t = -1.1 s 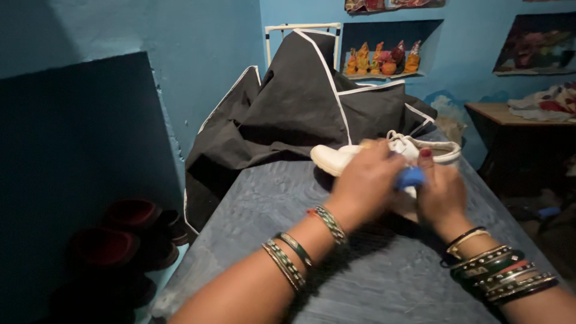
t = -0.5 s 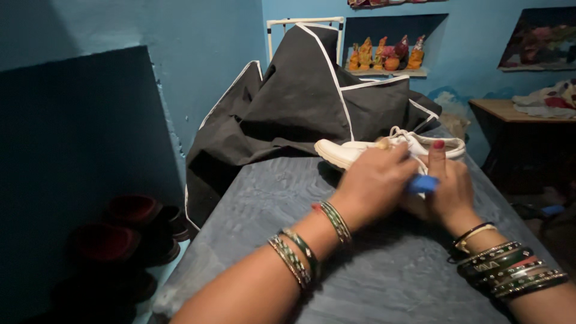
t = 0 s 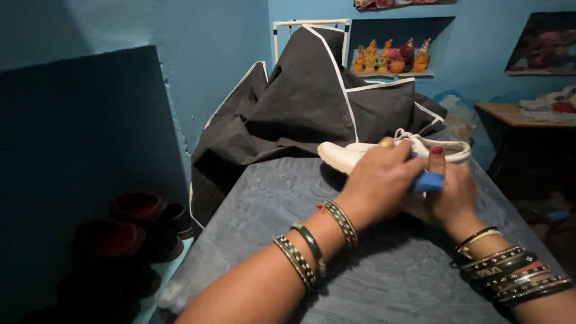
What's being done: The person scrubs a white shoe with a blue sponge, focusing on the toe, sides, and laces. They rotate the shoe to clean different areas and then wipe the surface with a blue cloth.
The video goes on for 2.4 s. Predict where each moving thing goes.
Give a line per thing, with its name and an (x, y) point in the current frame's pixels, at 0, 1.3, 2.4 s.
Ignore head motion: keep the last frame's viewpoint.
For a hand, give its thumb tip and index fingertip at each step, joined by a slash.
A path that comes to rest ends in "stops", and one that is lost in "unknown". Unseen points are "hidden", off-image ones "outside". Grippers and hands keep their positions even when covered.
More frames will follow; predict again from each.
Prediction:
blue sponge: (427, 181) (355, 150) (394, 181)
left hand: (399, 176)/(404, 167) (356, 156)/(346, 146) (383, 180)/(398, 173)
right hand: (434, 149)/(422, 171) (429, 151)/(415, 166) (426, 158)/(432, 155)

